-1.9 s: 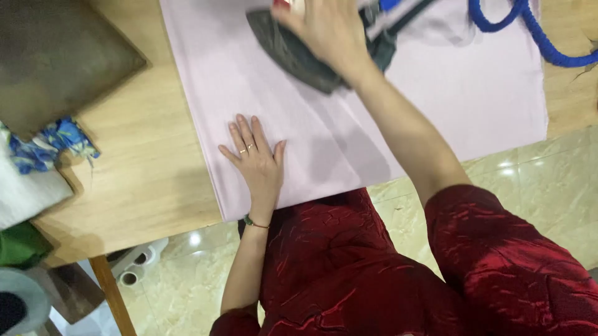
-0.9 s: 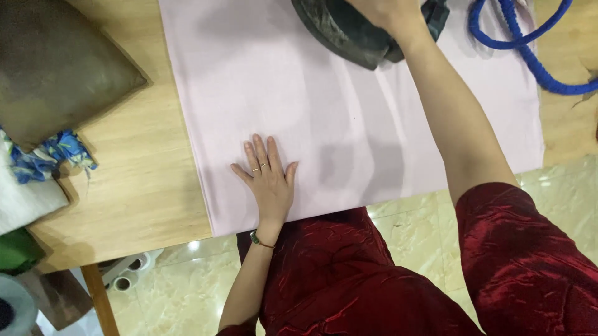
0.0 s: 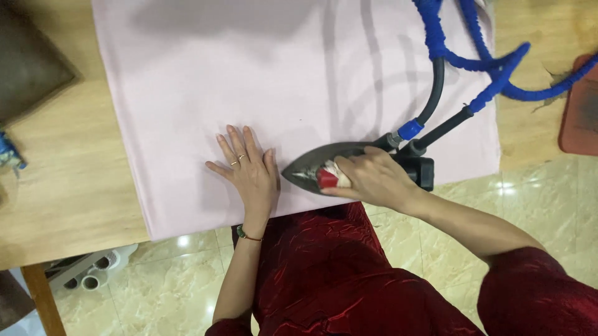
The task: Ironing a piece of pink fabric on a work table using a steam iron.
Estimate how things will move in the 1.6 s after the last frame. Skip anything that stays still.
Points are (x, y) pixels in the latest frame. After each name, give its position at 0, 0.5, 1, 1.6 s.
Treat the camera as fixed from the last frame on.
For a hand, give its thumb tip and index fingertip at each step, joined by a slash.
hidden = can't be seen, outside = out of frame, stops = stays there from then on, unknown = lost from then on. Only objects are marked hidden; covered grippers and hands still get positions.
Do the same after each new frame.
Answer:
black steam iron with blue hoses: (357, 172) (391, 99) (399, 98) (464, 146)
left hand: (270, 149)/(245, 128) (302, 153)/(275, 131) (313, 152)/(284, 130) (330, 144)/(305, 119)
right hand: (323, 193)/(339, 167) (359, 106)/(384, 84) (359, 102)/(377, 69) (432, 168)/(462, 147)

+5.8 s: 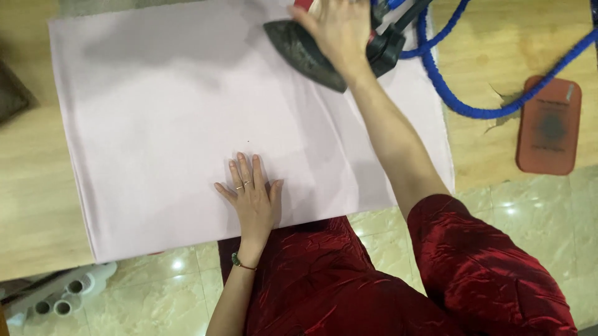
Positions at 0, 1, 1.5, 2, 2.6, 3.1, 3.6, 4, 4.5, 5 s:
black steam iron with blue hoses: (332, 47) (269, 87) (269, 86) (270, 86) (273, 87) (275, 81) (284, 56) (273, 162) (234, 141) (233, 141)
left hand: (280, 180)/(255, 155) (268, 196)/(251, 166) (269, 195)/(255, 165) (269, 195)/(255, 164) (270, 194)/(255, 165) (269, 194)/(254, 165) (259, 199)/(241, 170) (238, 208)/(238, 197) (232, 218)/(235, 215) (227, 222)/(231, 218)
right hand: (287, 17)/outside (217, 60)/(262, 51) (216, 59)/(262, 55) (216, 60)/(261, 57) (220, 59)/(265, 51) (221, 51)/(265, 45) (235, 24)/outside (233, 171)/(260, 151) (188, 150)/(220, 126) (188, 147)/(218, 123)

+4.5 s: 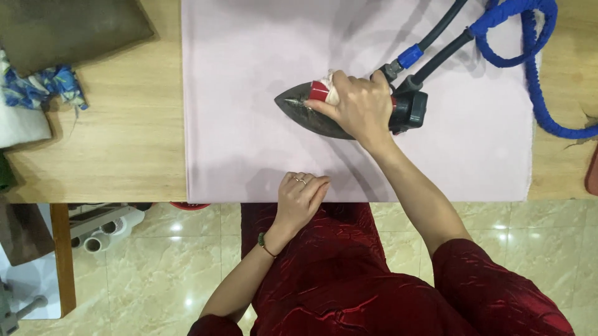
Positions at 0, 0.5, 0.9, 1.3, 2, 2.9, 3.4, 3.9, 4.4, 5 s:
black steam iron with blue hoses: (350, 107) (350, 109) (350, 108) (352, 108) (419, 134) (477, 124) (517, 127) (536, 98) (524, 127) (524, 140)
left hand: (328, 182)/(329, 180) (325, 185)/(327, 182) (327, 183)/(327, 181) (327, 185)/(327, 182) (342, 181)/(342, 175) (365, 140)/(351, 112) (376, 137)/(356, 112) (396, 147)/(384, 122) stops
right hand: (305, 109)/(338, 91) (304, 106)/(339, 87) (305, 106)/(337, 86) (308, 107)/(340, 86) (379, 128)/(415, 120) (434, 117)/(460, 100) (467, 127)/(503, 120) (487, 91)/(518, 83) (472, 134)/(507, 120) (473, 150)/(506, 138)

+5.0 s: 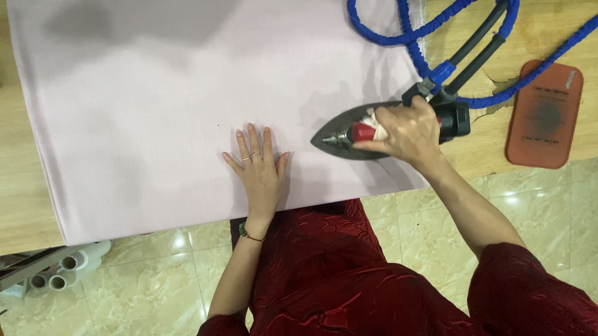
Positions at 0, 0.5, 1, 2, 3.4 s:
black steam iron with blue hoses: (390, 129) (393, 140) (424, 153) (533, 130) (519, 125)
pink fabric: (222, 100) (222, 100) (222, 100) (222, 100) (250, 103)
left hand: (289, 152)/(267, 129) (291, 153)/(269, 131) (289, 157)/(266, 134) (186, 145)/(160, 132) (72, 28)/(67, 9)
right hand: (352, 144)/(385, 126) (354, 159)/(386, 137) (398, 166)/(413, 147) (523, 130)/(535, 122) outside

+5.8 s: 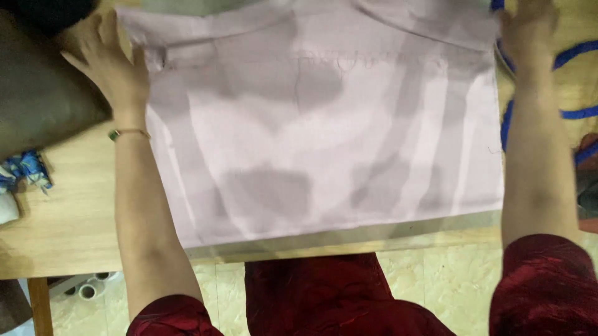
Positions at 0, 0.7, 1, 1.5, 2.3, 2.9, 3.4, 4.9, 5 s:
black steam iron with blue hoses: (590, 194) (590, 194) outside (534, 193) (411, 122) (389, 129) (374, 126) (323, 117) (319, 130)
pink fabric: (322, 121) (314, 132) stops
left hand: (135, 44)/(118, 20) (247, 209)/(224, 188) (398, 244)/(401, 214) (394, 245)/(403, 217) (397, 252)/(402, 225) (387, 252)/(391, 226) (361, 246)/(371, 222) (344, 251)/(345, 226) (340, 252)/(342, 227)
right hand: (494, 21)/outside (564, 223)/(590, 202) outside (516, 181)/(543, 151) (376, 107)/(402, 87) (351, 121)/(381, 106) (335, 115)/(367, 98) (276, 113)/(310, 95) (275, 131)/(307, 112)

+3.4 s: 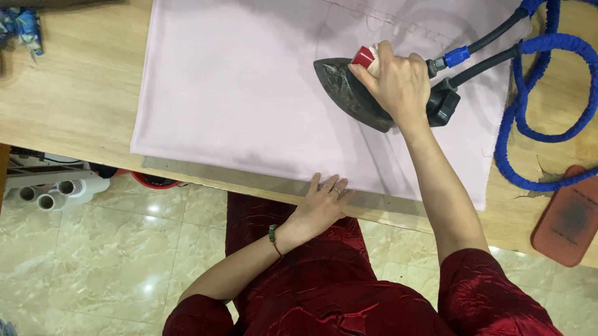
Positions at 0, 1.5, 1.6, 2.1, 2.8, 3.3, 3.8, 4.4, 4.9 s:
black steam iron with blue hoses: (383, 91) (338, 65) (330, 77) (302, 136) (301, 99) (283, 91) (233, 120) (213, 109) (208, 122)
left hand: (335, 211)/(352, 190) (318, 208)/(327, 186) (315, 208)/(323, 186) (306, 215)/(314, 194) (306, 207)/(314, 187) (300, 213)/(305, 192) (271, 210)/(277, 190) (248, 207)/(258, 185) (244, 206)/(254, 187)
right hand: (350, 67)/(385, 58) (293, 44)/(332, 38) (287, 61)/(324, 53) (262, 150)/(293, 128) (255, 97)/(286, 77) (232, 86)/(265, 67) (186, 132)/(213, 106) (163, 113)/(193, 92) (158, 133)/(190, 105)

